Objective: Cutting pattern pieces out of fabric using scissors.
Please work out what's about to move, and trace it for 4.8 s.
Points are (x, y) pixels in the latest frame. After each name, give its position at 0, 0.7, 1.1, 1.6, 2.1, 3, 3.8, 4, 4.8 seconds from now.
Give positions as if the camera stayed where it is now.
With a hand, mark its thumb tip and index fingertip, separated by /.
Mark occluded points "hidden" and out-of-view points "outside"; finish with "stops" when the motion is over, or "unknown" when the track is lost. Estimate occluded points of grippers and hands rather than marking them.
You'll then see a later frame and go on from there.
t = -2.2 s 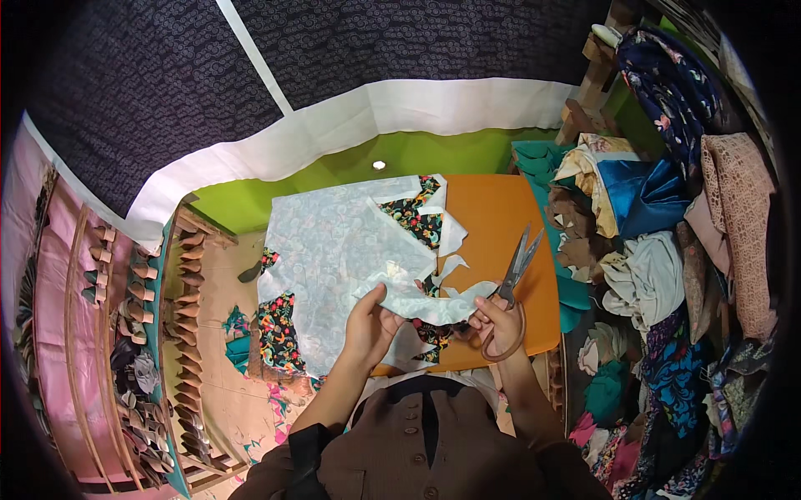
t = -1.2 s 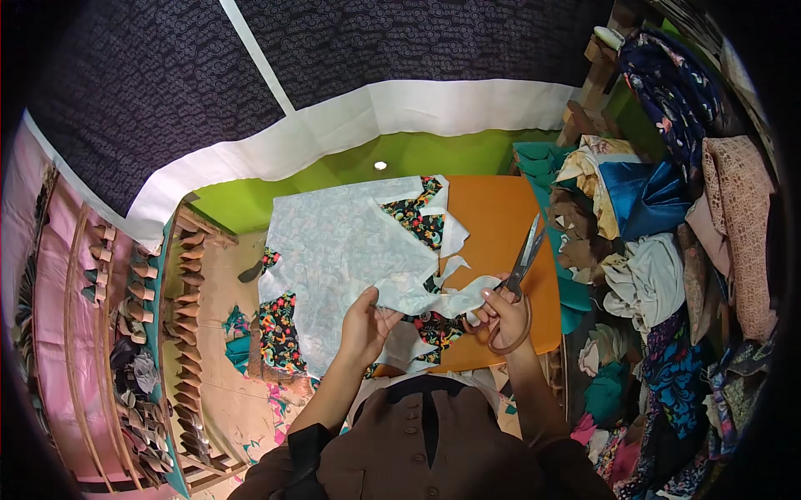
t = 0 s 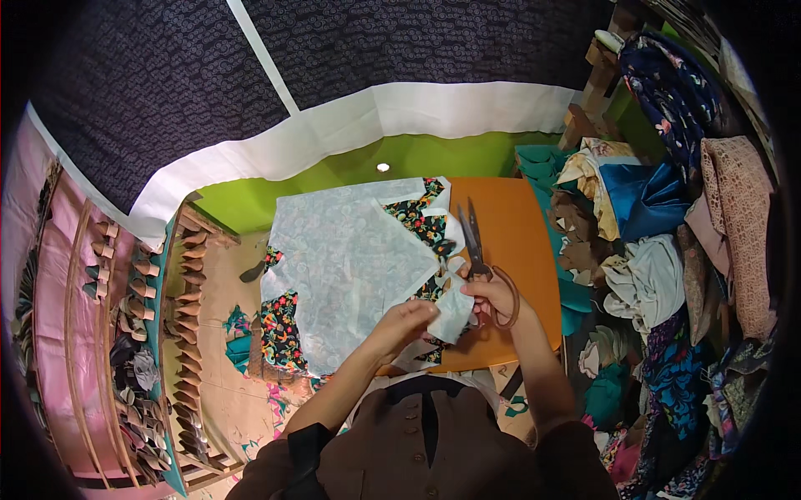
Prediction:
large metal scissors: (479, 267) (480, 290) (462, 313) (458, 316) (456, 314) (454, 320) stops
small white-backed floral fabric piece: (451, 312) (401, 261) (399, 258) (399, 259) (412, 262) stops
left hand: (433, 309)/(440, 310) (423, 283)/(420, 273) (420, 274)/(405, 285) (422, 274)/(406, 283) (430, 287)/(417, 277) (431, 291)/(417, 277) (433, 291)/(420, 276) (434, 293)/(420, 274) (436, 294)/(421, 285)
right hand: (464, 285)/(463, 275) (475, 292)/(463, 299) (474, 328)/(449, 323) (468, 337)/(445, 329) (467, 333)/(441, 320) (451, 321)/(438, 326) (465, 347)/(441, 320) (463, 351)/(441, 322) (471, 350)/(441, 330)

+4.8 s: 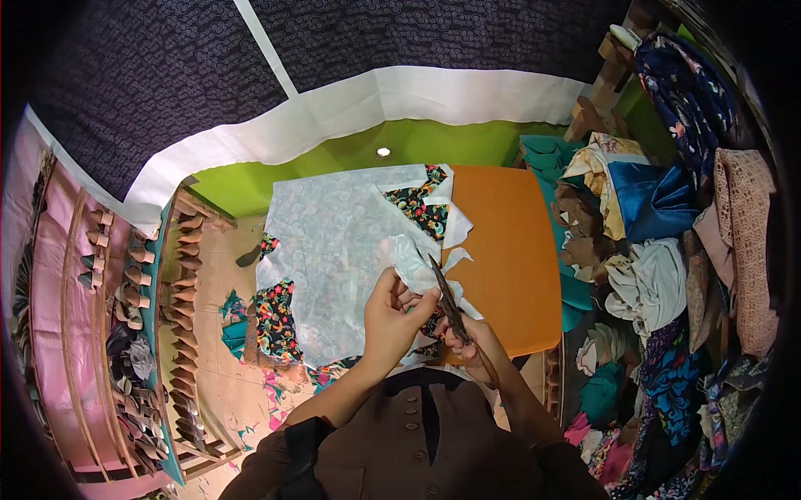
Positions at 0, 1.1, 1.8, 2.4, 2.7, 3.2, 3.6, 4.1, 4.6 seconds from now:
large metal scissors: (456, 320) (456, 317) (450, 328) (443, 309) stops
small white-backed floral fabric piece: (412, 262) (414, 263) (382, 240) (403, 252) (414, 258) (412, 261) (416, 263) (411, 259) (410, 257)
left hand: (436, 291)/(420, 282) (435, 295)/(422, 275) (396, 252)/(384, 242) (417, 271)/(394, 254) (427, 280)/(405, 260) (427, 283)/(405, 261) (429, 286)/(412, 267) (425, 282)/(409, 266) (423, 281)/(408, 262)
right hand: (471, 352)/(439, 327) (467, 341)/(441, 325) (477, 333)/(430, 332) (454, 324)/(428, 309) (471, 321)/(430, 310) (491, 329)/(428, 318) (495, 334)/(427, 314) (492, 336)/(434, 330) (487, 335)/(432, 329)

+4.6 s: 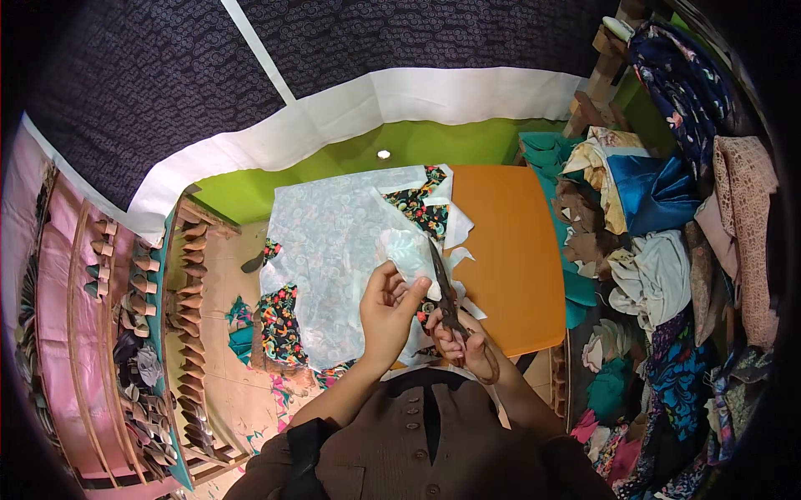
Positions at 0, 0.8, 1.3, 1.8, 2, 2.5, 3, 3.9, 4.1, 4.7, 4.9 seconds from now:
large metal scissors: (448, 306) (449, 311) (452, 312) (454, 312) (456, 312) (454, 312) (454, 312) (460, 313) (468, 312) (513, 297) (516, 299)
small white-backed floral fabric piece: (408, 257) (416, 261) (427, 267) (431, 272) (430, 271) (428, 265) (429, 266) (432, 264) (440, 263) (482, 251) (486, 254)
left hand: (422, 282)/(406, 263) (423, 278)/(414, 266) (430, 283)/(428, 288) (438, 286)/(436, 284) (437, 285)/(435, 281) (435, 275)/(432, 280) (437, 277)/(431, 292) (439, 270)/(434, 274) (447, 272)/(440, 277) (493, 263)/(485, 261) (496, 264)/(490, 262)
right hand: (486, 334)/(433, 329) (461, 310)/(438, 329) (464, 330)/(440, 329) (477, 337)/(439, 324) (477, 338)/(439, 326) (465, 344)/(439, 321) (472, 340)/(442, 327) (477, 340)/(446, 331) (492, 345)/(457, 322) (548, 319)/(494, 314) (551, 320)/(498, 318)

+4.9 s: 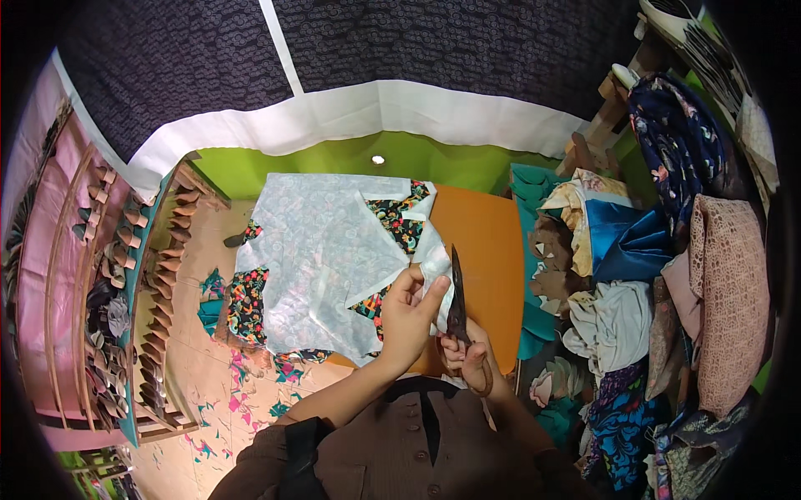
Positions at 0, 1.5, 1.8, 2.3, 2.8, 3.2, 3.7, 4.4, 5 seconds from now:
large metal scissors: (458, 316) (454, 318) (448, 318) (441, 320) (427, 322) (417, 326) (414, 321) (434, 305) (439, 304)
small white-backed floral fabric piece: (436, 269) (432, 272) (426, 273) (419, 275) (404, 279) (400, 285) (394, 283) (383, 296) (396, 300)
left hand: (443, 279)/(439, 277) (438, 281)/(440, 285) (432, 283)/(428, 297) (425, 282)/(420, 298) (413, 289)/(405, 306) (406, 298)/(393, 313) (400, 293)/(383, 310) (386, 315)/(395, 294) (398, 307)/(404, 304)
right hand: (485, 342)/(441, 332) (469, 340)/(442, 336) (460, 342)/(438, 335) (450, 341)/(430, 335) (435, 345)/(416, 341) (426, 351)/(404, 338) (425, 345)/(400, 337) (431, 318)/(446, 312) (435, 322)/(448, 306)

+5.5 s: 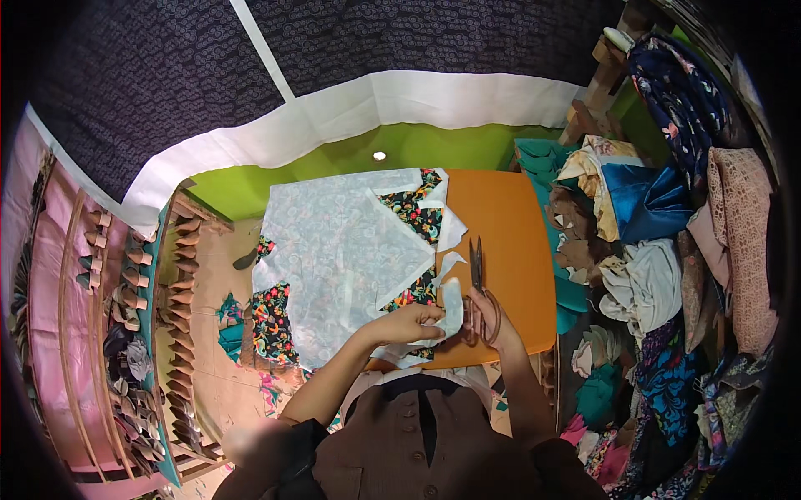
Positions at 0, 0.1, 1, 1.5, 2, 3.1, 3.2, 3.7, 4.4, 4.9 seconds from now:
large metal scissors: (478, 289) (474, 290) (474, 275) (470, 286) (453, 316) (464, 325) (460, 331) (449, 310) (449, 316) (449, 317)
small white-backed floral fabric piece: (448, 312) (453, 321) (440, 299) (409, 278) (418, 270) (407, 276) (406, 272) (419, 282) (427, 291) (428, 289)
left hand: (443, 333)/(444, 331) (442, 341)/(442, 341) (430, 295)/(439, 302) (415, 275)/(410, 284) (426, 277)/(417, 247) (407, 261)/(356, 207) (405, 259)/(361, 208) (421, 294)/(395, 249) (431, 293)/(432, 295) (433, 292)/(433, 291)
right hand: (474, 289)/(469, 295) (466, 294)/(464, 293) (448, 287)/(462, 272) (457, 296)/(460, 291) (465, 332)/(440, 318) (497, 321)/(454, 336) (496, 325)/(452, 347) (471, 324)/(438, 327) (465, 340)/(441, 314) (459, 345)/(438, 312)

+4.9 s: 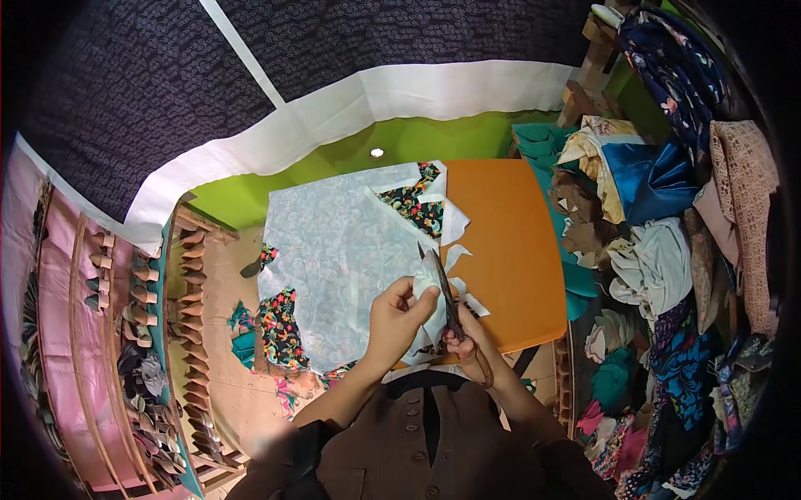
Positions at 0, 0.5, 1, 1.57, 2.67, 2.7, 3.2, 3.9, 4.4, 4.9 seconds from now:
small white-backed floral fabric piece: (429, 287) (433, 288) (429, 289) (428, 287) (442, 273) (441, 273) (420, 278) stops
right hand: (464, 343)/(443, 309) (471, 348)/(440, 306) (465, 360)/(441, 302) (464, 352)/(436, 312) (466, 342)/(444, 308) (465, 344)/(444, 309) (462, 345)/(443, 311) (451, 357)/(442, 321) (445, 350)/(436, 327) (447, 348)/(436, 328)

